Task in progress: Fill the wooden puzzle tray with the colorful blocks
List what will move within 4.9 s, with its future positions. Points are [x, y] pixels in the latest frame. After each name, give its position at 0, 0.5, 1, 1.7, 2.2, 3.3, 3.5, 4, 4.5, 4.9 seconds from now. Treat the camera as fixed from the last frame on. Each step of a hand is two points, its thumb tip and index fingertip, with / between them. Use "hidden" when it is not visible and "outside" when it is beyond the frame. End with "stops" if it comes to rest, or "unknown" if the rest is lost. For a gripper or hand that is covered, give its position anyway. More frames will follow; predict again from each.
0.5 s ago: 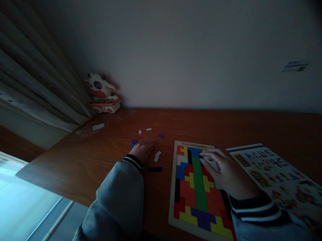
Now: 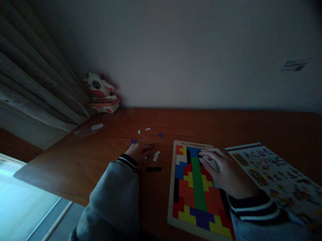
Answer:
purple T-shaped block: [151, 145] [161, 147] [179, 158] stops
red block: [143, 150] [143, 150] [143, 150] [143, 150] hidden [140, 151] [139, 150] [178, 152] [212, 161] [208, 167]
left hand: [150, 151]/[153, 148] [162, 151]/[162, 144] [180, 163]/[180, 162] [182, 174]/[184, 166] [155, 151]/[157, 149] [142, 148]/[138, 152] [140, 148]/[138, 147] [177, 154]/[175, 151] [192, 172]/[196, 168] [193, 178]/[197, 175]
right hand: [203, 158]/[199, 156] [205, 159]/[201, 157] [206, 160]/[203, 157] [211, 158]/[207, 156] [211, 156]/[207, 154] [220, 160]/[216, 157] [223, 161]/[218, 157] [211, 164]/[205, 161] [214, 163]/[209, 159] [211, 167]/[208, 166]

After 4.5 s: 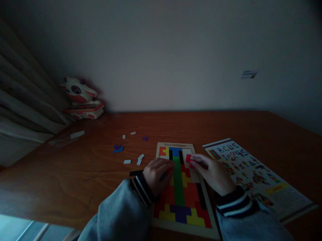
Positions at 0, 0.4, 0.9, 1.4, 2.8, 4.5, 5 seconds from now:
red block: [189, 159] [187, 165] stops
left hand: [172, 171]/[176, 167] [173, 177]/[178, 174] [174, 176]/[178, 173] [172, 171]/[174, 169] [172, 175]/[175, 175] [117, 149]/[121, 147] [115, 151]/[117, 151]
right hand: [191, 161]/[188, 157] [190, 165]/[187, 164] [194, 161]/[191, 163] [199, 163]/[199, 166] [191, 163]/[192, 165] [202, 155]/[201, 154] [204, 155]/[203, 154]

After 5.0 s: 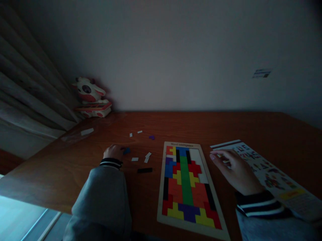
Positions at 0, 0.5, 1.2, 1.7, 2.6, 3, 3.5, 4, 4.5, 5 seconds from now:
purple notched block: [123, 149] [176, 160] [207, 173] [203, 175] stops
small white rectangular block: [148, 155] [148, 155] [148, 155] [148, 155] [148, 155] [148, 155] [148, 155] [148, 158] [147, 159] [157, 158]
left hand: [122, 148]/[125, 149] [175, 164]/[178, 158] [186, 179]/[188, 177] [186, 179]/[189, 178] [184, 176]/[185, 175] [143, 146]/[144, 144] [138, 146]/[144, 139] [149, 159]/[151, 155] [147, 159]/[152, 157] [169, 156]/[172, 157]
right hand: [213, 155]/[212, 154] [198, 162]/[193, 160] [207, 167]/[204, 166] [202, 168]/[201, 166] [201, 167]/[196, 164] [204, 160]/[200, 158] [203, 161]/[200, 159] [201, 161]/[199, 159] stops

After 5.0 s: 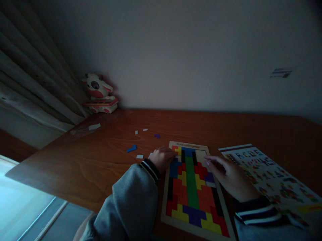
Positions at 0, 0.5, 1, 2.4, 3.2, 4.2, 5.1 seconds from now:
small white rectangular block: [162, 156] [174, 156] [179, 159] stops
small white rectangular block: [140, 157] [140, 157] [140, 157] hidden [182, 160] hidden [174, 156]
left hand: [174, 155]/[178, 156] [172, 165]/[177, 158] [178, 164]/[178, 159] [150, 154]/[154, 155] [174, 165]/[184, 162] [173, 167]/[182, 162] [148, 156]/[154, 154]
right hand: [207, 162]/[204, 160] [208, 162]/[205, 160] [207, 162]/[205, 161] [213, 162]/[210, 161] [215, 165]/[211, 163] stops

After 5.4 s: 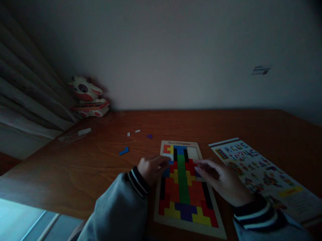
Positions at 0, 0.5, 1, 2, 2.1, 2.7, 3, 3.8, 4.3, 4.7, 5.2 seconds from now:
small white rectangular block: [171, 163] [205, 179] [202, 178] stops
blue L-shaped block: [124, 151] [124, 151] [124, 151] [124, 151] [124, 151] [124, 151] [124, 151] [139, 155] [149, 158] [154, 155] [178, 164]
left hand: [168, 164]/[170, 161] [190, 187]/[186, 179] [177, 169]/[180, 166] [173, 173]/[180, 166] [173, 173]/[179, 166] [173, 172]/[179, 166] [173, 170]/[178, 164] [141, 154]/[144, 153] [153, 159]/[153, 153] [163, 155]/[160, 155] [178, 164]/[174, 163]
right hand: [198, 168]/[194, 165] [205, 176]/[201, 173] [199, 174]/[199, 165] [197, 169]/[191, 167] [197, 169]/[191, 167] [193, 164]/[189, 161] [193, 161]/[190, 158] [203, 156]/[201, 152] [203, 155]/[201, 152] [191, 162]/[187, 160] [179, 168]/[182, 166]

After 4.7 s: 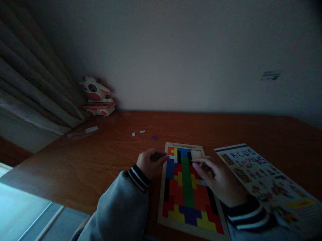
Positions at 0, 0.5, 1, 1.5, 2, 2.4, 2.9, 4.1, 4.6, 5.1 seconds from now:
blue L-shaped block: [160, 155] [185, 166] [198, 155] [197, 154] [206, 154] [217, 160] [214, 167] [217, 170] hidden hidden
purple T-shaped block: [154, 137] [154, 137] [154, 137] [153, 138] [158, 157] [157, 160] [157, 160] hidden hidden hidden
small white rectangular block: [142, 131] [142, 131] [142, 131] [146, 133] [149, 144] [152, 154] stops
long black bar block: [146, 170] [146, 170] [146, 170] [146, 170] [146, 170] [146, 170] [149, 168] [203, 151] [196, 154] [193, 155]
left hand: [168, 156]/[165, 156] [184, 166]/[179, 165] [151, 140]/[152, 137] [153, 141]/[150, 133] [153, 161]/[157, 151] [150, 173]/[155, 163] [149, 170]/[154, 167] [172, 164]/[177, 161] [173, 164]/[177, 163] [173, 165]/[177, 164]
right hand: [196, 165]/[192, 163] [184, 170]/[187, 168] [202, 160]/[200, 159] [202, 159]/[201, 158] [210, 159]/[210, 157] [221, 163]/[220, 161] [216, 167]/[217, 170] [210, 155]/[207, 152] [203, 155]/[196, 155] [204, 162]/[191, 156]

